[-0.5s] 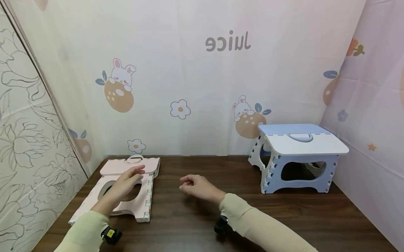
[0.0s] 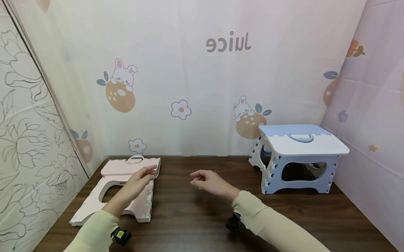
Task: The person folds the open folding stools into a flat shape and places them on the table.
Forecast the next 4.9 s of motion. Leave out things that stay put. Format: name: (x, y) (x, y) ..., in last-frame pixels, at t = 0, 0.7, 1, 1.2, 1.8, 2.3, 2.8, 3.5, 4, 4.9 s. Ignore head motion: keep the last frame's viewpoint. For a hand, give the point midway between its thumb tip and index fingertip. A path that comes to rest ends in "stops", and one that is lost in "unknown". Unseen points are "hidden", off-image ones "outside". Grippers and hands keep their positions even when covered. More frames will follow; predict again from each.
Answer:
left hand: (160, 172) (175, 172) (179, 172) (181, 171) (192, 166) (204, 163) (217, 159) (238, 157) (249, 156) (269, 153)
right hand: (196, 180) (213, 176) (219, 176) (220, 175) (232, 165) (242, 160) (255, 154) (274, 146) (289, 145) (322, 140)

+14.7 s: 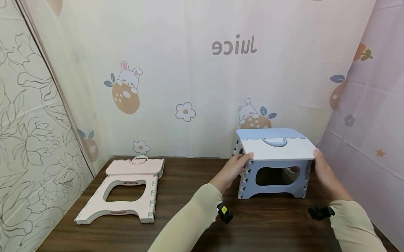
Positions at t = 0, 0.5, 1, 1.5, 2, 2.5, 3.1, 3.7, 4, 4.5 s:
blue and white folding stool: (275, 160) (272, 160) (266, 161) (262, 160) (257, 160) (251, 160) (244, 160) (238, 160) (235, 160) (230, 160)
left hand: (256, 155) (253, 155) (247, 154) (242, 154) (237, 153) (232, 153) (224, 153) (218, 154) (215, 154) (209, 155)

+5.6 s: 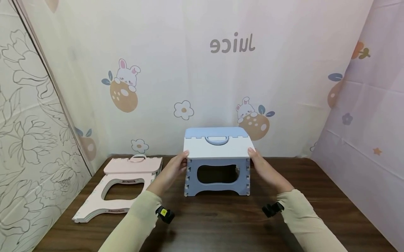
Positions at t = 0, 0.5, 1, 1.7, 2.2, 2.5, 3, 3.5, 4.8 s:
blue and white folding stool: (218, 159) (214, 160) (211, 160) (208, 160) stops
right hand: (257, 147) (252, 147) (251, 147) (245, 147) (244, 147) (245, 148) (245, 156) (244, 165) (239, 176)

